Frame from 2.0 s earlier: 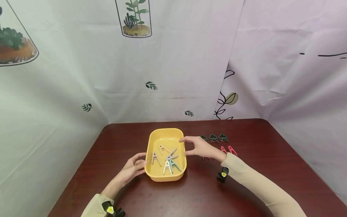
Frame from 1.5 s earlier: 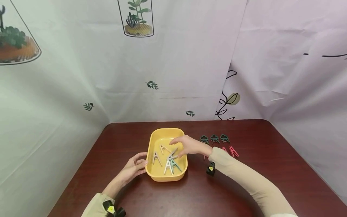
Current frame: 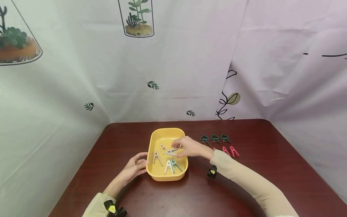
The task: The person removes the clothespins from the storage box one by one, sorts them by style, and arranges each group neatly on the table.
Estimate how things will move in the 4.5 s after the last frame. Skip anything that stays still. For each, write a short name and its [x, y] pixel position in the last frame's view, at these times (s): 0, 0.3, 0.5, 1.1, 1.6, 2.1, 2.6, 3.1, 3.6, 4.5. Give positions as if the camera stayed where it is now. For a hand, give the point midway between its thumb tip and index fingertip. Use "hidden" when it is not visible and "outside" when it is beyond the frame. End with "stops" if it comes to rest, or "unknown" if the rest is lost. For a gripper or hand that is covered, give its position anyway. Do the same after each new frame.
light gray clothespin: [173, 152] [176, 151] [178, 153] [190, 152] [200, 158] [211, 167] [211, 170] [211, 172] stops
right hand: [171, 154] [174, 153] [176, 155] [186, 156] [197, 163] [207, 171] [207, 175] [207, 166] [197, 157] [177, 155]

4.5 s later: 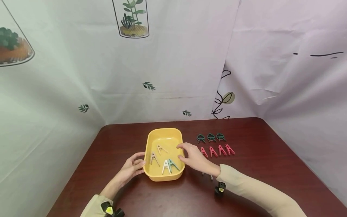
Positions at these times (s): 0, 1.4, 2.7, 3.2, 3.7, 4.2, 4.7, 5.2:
teal clothespin: [173, 165] [171, 164] [171, 152] [179, 153] [188, 152] [198, 155] [206, 158] [210, 161]
right hand: [174, 154] [163, 169] [165, 155] [173, 155] [182, 154] [192, 156] [199, 159] [204, 162]

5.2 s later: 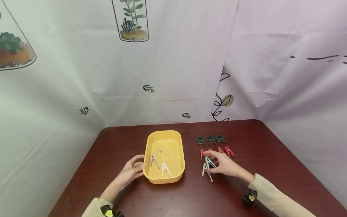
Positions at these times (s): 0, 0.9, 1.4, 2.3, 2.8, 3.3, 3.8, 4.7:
teal clothespin: [209, 163] [217, 169] [216, 170] stops
right hand: [203, 164] [210, 170] [210, 170] [203, 160] [189, 156] [176, 159] [167, 166] [163, 172]

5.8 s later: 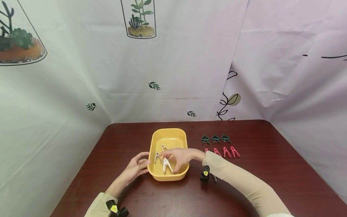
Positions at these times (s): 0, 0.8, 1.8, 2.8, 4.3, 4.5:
white clothespin: [167, 165] [173, 158] [186, 154] [201, 157] [227, 161] [229, 162]
right hand: [163, 167] [169, 160] [184, 157] [200, 160] [226, 164] [228, 165]

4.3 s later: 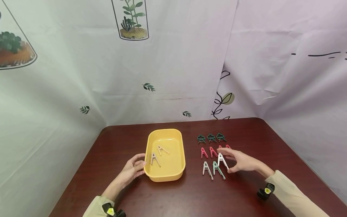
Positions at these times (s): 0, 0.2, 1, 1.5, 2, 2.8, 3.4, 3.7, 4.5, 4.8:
white clothespin: [222, 160] [224, 160] [228, 165] [226, 163] stops
right hand: [221, 162] [223, 163] [227, 168] [222, 163] [212, 157] [192, 151] [179, 150] [173, 152] [159, 158] [155, 161]

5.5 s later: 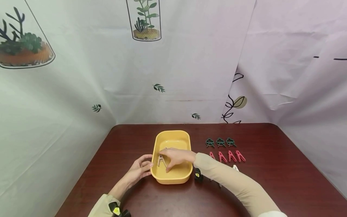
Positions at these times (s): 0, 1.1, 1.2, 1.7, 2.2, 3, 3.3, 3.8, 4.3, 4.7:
pale pink clothespin: [162, 160] [165, 158] [165, 157] [167, 155] [172, 155] [182, 153] [187, 152] [198, 152] [207, 153] [214, 156]
right hand: [159, 165] [161, 162] [161, 162] [164, 159] [168, 160] [180, 156] [186, 155] [196, 155] [206, 157] [213, 160]

